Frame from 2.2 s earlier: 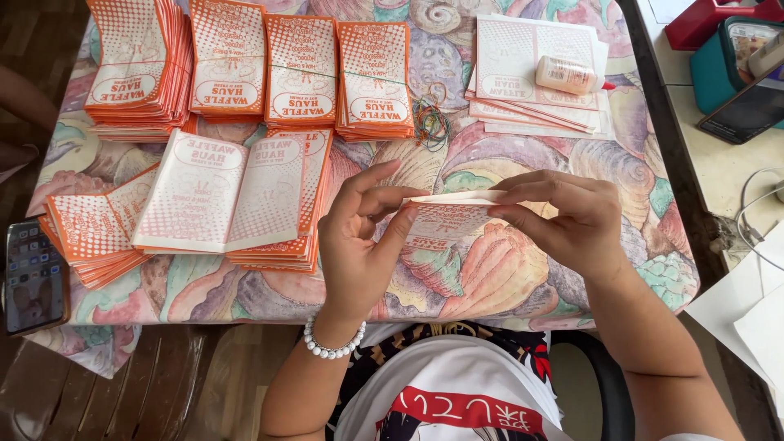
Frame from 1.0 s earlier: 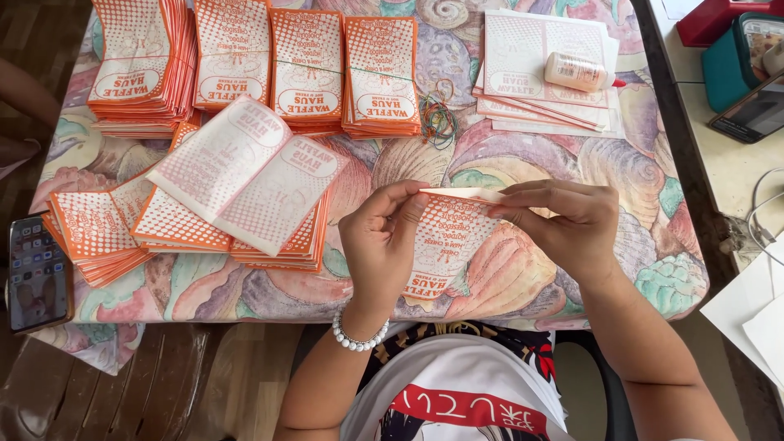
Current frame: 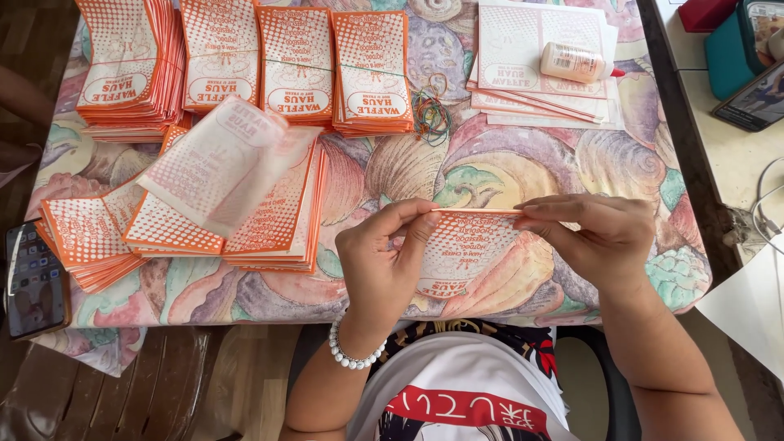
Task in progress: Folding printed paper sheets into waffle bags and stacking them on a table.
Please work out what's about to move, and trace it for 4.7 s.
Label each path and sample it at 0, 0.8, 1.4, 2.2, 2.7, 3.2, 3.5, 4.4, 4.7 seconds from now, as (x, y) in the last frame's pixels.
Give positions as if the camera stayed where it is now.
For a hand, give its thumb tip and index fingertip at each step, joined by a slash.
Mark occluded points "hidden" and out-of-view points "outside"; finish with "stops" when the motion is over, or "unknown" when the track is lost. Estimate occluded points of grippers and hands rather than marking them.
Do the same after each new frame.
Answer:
orange and white waffle bag: (466, 249) (465, 267) (458, 271) (464, 244) (457, 235) (439, 236) stops
printed waffle bag sheet: (223, 165) (223, 165) (117, 193) (143, 192) (253, 176) (207, 168) (186, 179) (194, 173) (191, 172)
printed waffle bag sheet: hidden (232, 185) (228, 193) (247, 189) (308, 214) (304, 213) (277, 225) (290, 224) (291, 233)
left hand: (431, 214)/(431, 209) (335, 251)/(322, 241) (194, 224)/(161, 213) (205, 233)/(106, 220) (281, 240)/(295, 219) (278, 237)/(281, 220) (219, 258)/(184, 207) (259, 214)/(259, 180) (245, 211)/(254, 204)
right hand: (519, 225)/(531, 215) (489, 197)/(484, 165) (474, 203)/(466, 177) (474, 178)/(466, 162) (456, 173)/(446, 157) (339, 241)/(304, 207) (312, 231)/(306, 225) (299, 273)/(290, 234) (306, 268)/(294, 247)

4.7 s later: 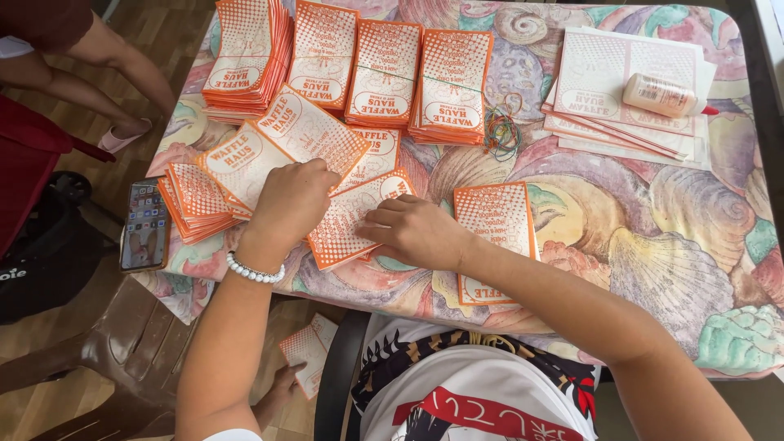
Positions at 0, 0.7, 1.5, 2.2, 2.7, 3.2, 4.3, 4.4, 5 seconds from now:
printed waffle bag sheet: (284, 153) (319, 187) (358, 202) (364, 212) (370, 214) (387, 221) (396, 236) (396, 236) (397, 229)
printed waffle bag sheet: (359, 220) (359, 156) (367, 201) (377, 226) (379, 226) (398, 229) (400, 236) (400, 236) (399, 228)
left hand: (322, 194)/(330, 190) (263, 196)/(260, 152) (318, 205)/(309, 170) (330, 211)/(321, 186) (333, 221)/(330, 192) (349, 213)/(347, 219) (350, 215)/(342, 196) (347, 215)/(342, 197) (350, 214)/(337, 177)
right hand: (368, 253)/(360, 233) (413, 160)/(401, 147) (379, 213)/(364, 186) (377, 264)/(351, 209) (372, 220)/(360, 207) (365, 185)/(364, 163) (361, 176)/(355, 157) (359, 177)/(355, 157) (358, 170)/(355, 157)

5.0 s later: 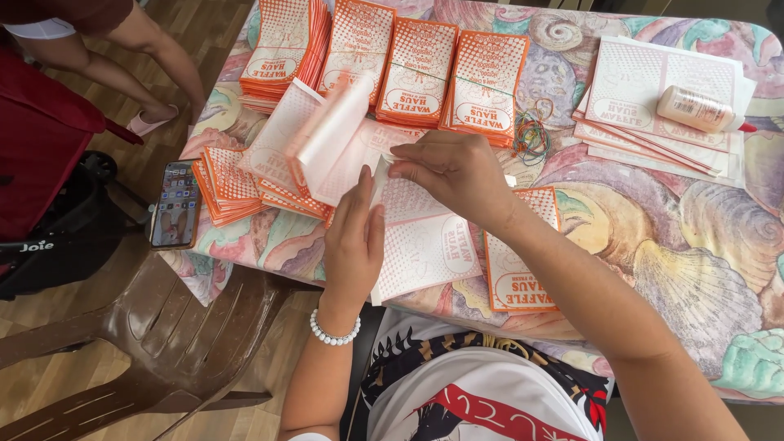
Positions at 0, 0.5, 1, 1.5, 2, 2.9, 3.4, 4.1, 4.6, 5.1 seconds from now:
stack of folded printed sheets: (364, 172) (364, 172) (364, 172) (364, 172) (364, 172) (364, 172) (364, 172) (388, 186) (378, 183) (384, 194)
printed waffle bag sheet: (425, 224) (422, 222) (423, 220) (423, 222) (408, 208) (412, 190) (405, 184) (393, 178) hidden hidden
printed waffle bag sheet: (426, 224) (424, 222) (425, 220) (425, 222) (408, 208) (412, 190) (405, 184) hidden hidden hidden
left hand: (380, 207)/(371, 169) (383, 227)/(371, 189) (379, 223)/(369, 203) (370, 215)/(373, 201) (354, 221)/(354, 209) (290, 224)/(268, 215) (315, 202)/(249, 191) (374, 234)/(352, 201) (326, 199)/(314, 170) (379, 199)/(335, 162)
right hand: (392, 163)/(390, 151) (395, 176)/(391, 149) (403, 177)/(395, 157) (400, 178)/(394, 170) (388, 242)/(380, 246) (409, 227)/(390, 221) (416, 218)/(388, 221) (422, 214)/(388, 211) (430, 176)/(451, 145) (407, 216)/(419, 173)

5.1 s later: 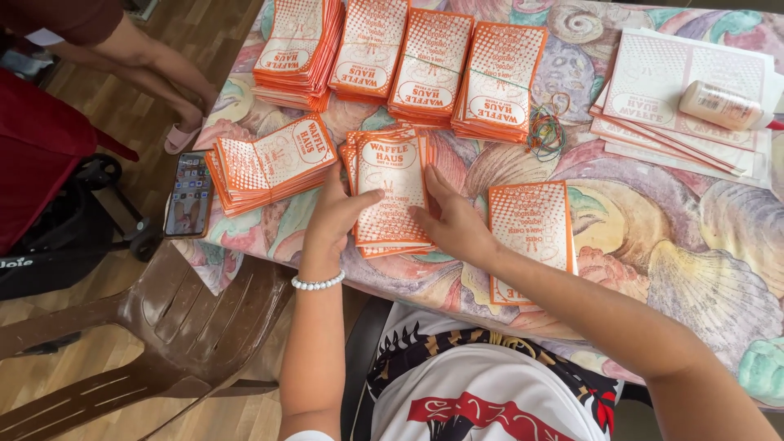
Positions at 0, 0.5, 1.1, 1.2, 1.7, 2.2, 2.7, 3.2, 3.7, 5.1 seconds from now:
stack of folded printed sheets: (391, 190) (390, 165) (393, 158) (395, 161) (399, 161) (404, 164) (375, 160) (390, 200) (397, 196) (391, 179)
left hand: (385, 194)/(342, 156) (386, 191)/(364, 142) (386, 189)/(357, 135) (387, 190)/(365, 140) (392, 189)/(380, 153) (397, 189)/(383, 153) (377, 187)/(354, 156) (356, 196)/(326, 141) (359, 175)/(368, 165) (412, 112)/(400, 129)
right hand: (413, 211)/(426, 168) (426, 188)/(427, 115) (430, 187)/(416, 134) (432, 187)/(420, 136) (433, 194)/(422, 141) (441, 150)/(446, 148) (402, 188)/(426, 115) (425, 200)/(403, 165) (449, 200)/(413, 141) (427, 213)/(432, 150)

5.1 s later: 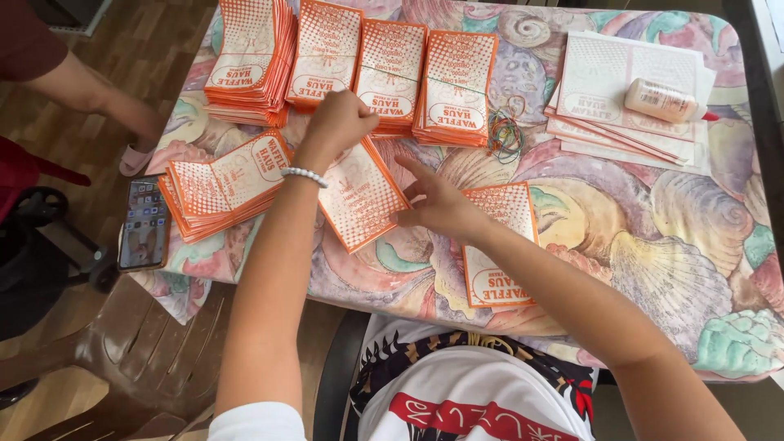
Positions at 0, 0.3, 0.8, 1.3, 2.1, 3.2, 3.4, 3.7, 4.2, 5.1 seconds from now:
orange and white waffle bag: (500, 245) (500, 245) (500, 245) (500, 245) (500, 245) (524, 194) (530, 200) (536, 196) (525, 192) (512, 241)
stack of folded printed sheets: (358, 192) (367, 196) (351, 195) (353, 194) (354, 191) (339, 194) stops
left hand: (376, 122)/(364, 139) (384, 105)/(364, 110) (378, 220)/(373, 192) (398, 241)/(375, 199) (395, 236)/(343, 210) (510, 191)/(493, 188) (517, 196)/(506, 187) (512, 200)/(520, 183) (501, 201)/(495, 199) (523, 213)/(504, 187)
right hand: (396, 223)/(398, 160) (394, 224)/(393, 173) (373, 247)/(388, 194) (384, 200)/(374, 189) (416, 179)/(404, 157) (552, 192)/(562, 145) (557, 197)/(570, 145) (570, 199)/(588, 164) (566, 201)/(570, 181) (564, 216)/(569, 202)

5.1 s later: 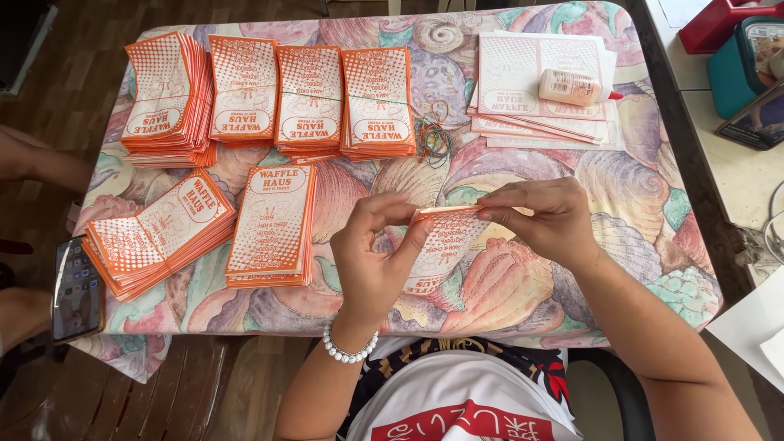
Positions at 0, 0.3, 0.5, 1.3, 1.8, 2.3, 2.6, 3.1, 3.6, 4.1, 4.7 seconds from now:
orange and white waffle bag: (441, 245) (452, 250) (457, 246) (443, 226) (458, 221) (457, 222) (458, 223) (454, 222) (454, 221) (451, 224) (458, 230)
left hand: (431, 221)/(407, 199) (429, 217)/(433, 210) (423, 224)/(428, 217) (384, 228)/(379, 221) (414, 249)/(417, 219) (419, 261)/(415, 219) (418, 261)/(414, 218) (416, 260)/(413, 219) (417, 261)/(414, 218) (416, 260)/(410, 214) (408, 232)/(395, 212)
right hand: (481, 214)/(480, 201) (492, 211)/(499, 165) (503, 214)/(514, 155) (413, 257)/(413, 251) (448, 257)/(441, 253) (456, 250)/(449, 254) (455, 254)/(452, 256) (428, 216)/(433, 196) (470, 244)/(464, 234) (422, 229)/(417, 202) (479, 196)/(479, 178)

